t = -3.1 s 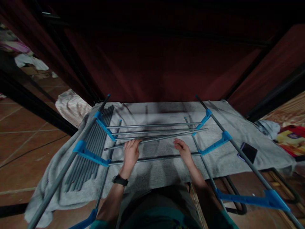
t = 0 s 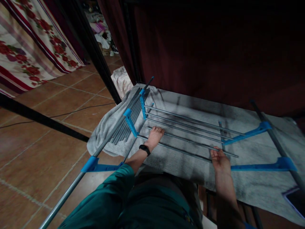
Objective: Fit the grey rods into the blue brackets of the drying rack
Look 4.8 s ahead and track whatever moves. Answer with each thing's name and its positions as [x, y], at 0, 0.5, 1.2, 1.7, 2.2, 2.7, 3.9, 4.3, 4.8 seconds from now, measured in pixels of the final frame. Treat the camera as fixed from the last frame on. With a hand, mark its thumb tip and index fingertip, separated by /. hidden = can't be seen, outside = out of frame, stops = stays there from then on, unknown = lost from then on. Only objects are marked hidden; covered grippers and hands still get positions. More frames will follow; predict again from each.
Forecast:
grey metal rod: [185, 140] [182, 139] [181, 136] [181, 135] [180, 136] [182, 137] [183, 135] [182, 131] [180, 127]
left hand: [162, 134]/[162, 134] [165, 136]/[169, 135] [164, 133]/[166, 131] [165, 133]/[166, 132] [165, 134]/[165, 133] [162, 133]/[165, 133] [155, 120]/[153, 121] [163, 119]/[159, 117] [164, 115]/[159, 112]

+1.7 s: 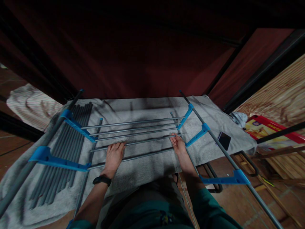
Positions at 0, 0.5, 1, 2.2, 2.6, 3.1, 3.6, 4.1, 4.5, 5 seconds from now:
grey metal rod: [142, 141] [142, 142] [144, 142] [143, 140] [140, 138] [136, 135] [133, 135] [136, 136] [138, 139] [140, 140]
left hand: [125, 148]/[126, 145] [125, 148]/[126, 147] [122, 149]/[126, 147] [105, 140]/[104, 142] [110, 136]/[106, 136] [106, 133]/[101, 131] [121, 135]/[115, 133] [126, 135]/[123, 136] [123, 137]/[120, 145] [128, 143]/[126, 146]

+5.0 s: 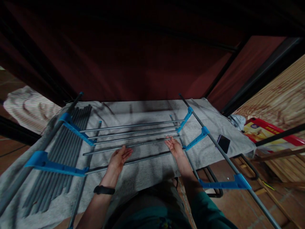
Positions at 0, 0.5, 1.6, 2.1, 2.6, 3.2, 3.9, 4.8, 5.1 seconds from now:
left hand: [127, 146]/[125, 150] [133, 151]/[137, 146] [134, 154]/[138, 150] [133, 153]/[138, 149] [133, 152]/[135, 150] [128, 151]/[131, 149] stops

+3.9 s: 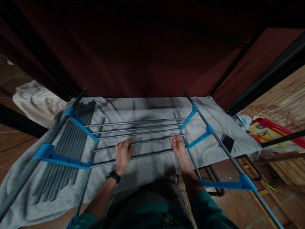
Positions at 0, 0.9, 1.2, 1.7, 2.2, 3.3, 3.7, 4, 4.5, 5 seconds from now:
left hand: [131, 146]/[132, 144] [131, 146]/[132, 144] [131, 146]/[132, 144] [131, 146]/[132, 144] [131, 147]/[132, 144] [130, 147]/[133, 146] [129, 148]/[134, 146] [131, 148]/[135, 147] [134, 149]/[136, 148] [136, 149]/[139, 145]

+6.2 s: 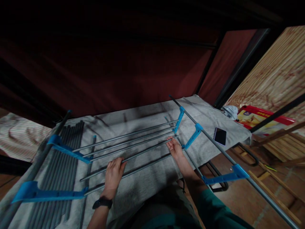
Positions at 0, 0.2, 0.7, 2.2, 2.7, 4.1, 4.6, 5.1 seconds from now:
grey metal rod: [139, 153] [138, 153] [140, 152] [160, 102] [109, 98] [138, 149] [137, 153] [140, 151]
left hand: [126, 162]/[125, 162] [126, 163]/[124, 162] [121, 163]/[121, 160] [134, 147]/[134, 145] [147, 143]/[145, 143] [131, 148]/[130, 151] [120, 158]/[120, 157] [113, 162]/[114, 161]
right hand: [171, 139]/[172, 138] [172, 139]/[172, 138] [171, 138]/[173, 139] [146, 147]/[145, 143] [150, 153]/[147, 151] [174, 141]/[177, 141] [173, 139]/[175, 142] [170, 140]/[171, 140]

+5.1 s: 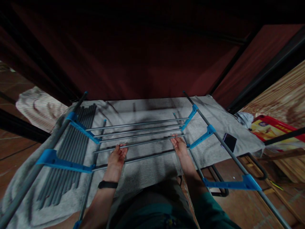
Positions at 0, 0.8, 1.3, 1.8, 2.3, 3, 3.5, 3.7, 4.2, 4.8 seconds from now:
left hand: [119, 147]/[120, 146] [111, 149]/[109, 150] [111, 145]/[108, 152] [107, 148]/[109, 149] [107, 148]/[109, 149] [108, 148]/[109, 149] [110, 147]/[110, 148] stops

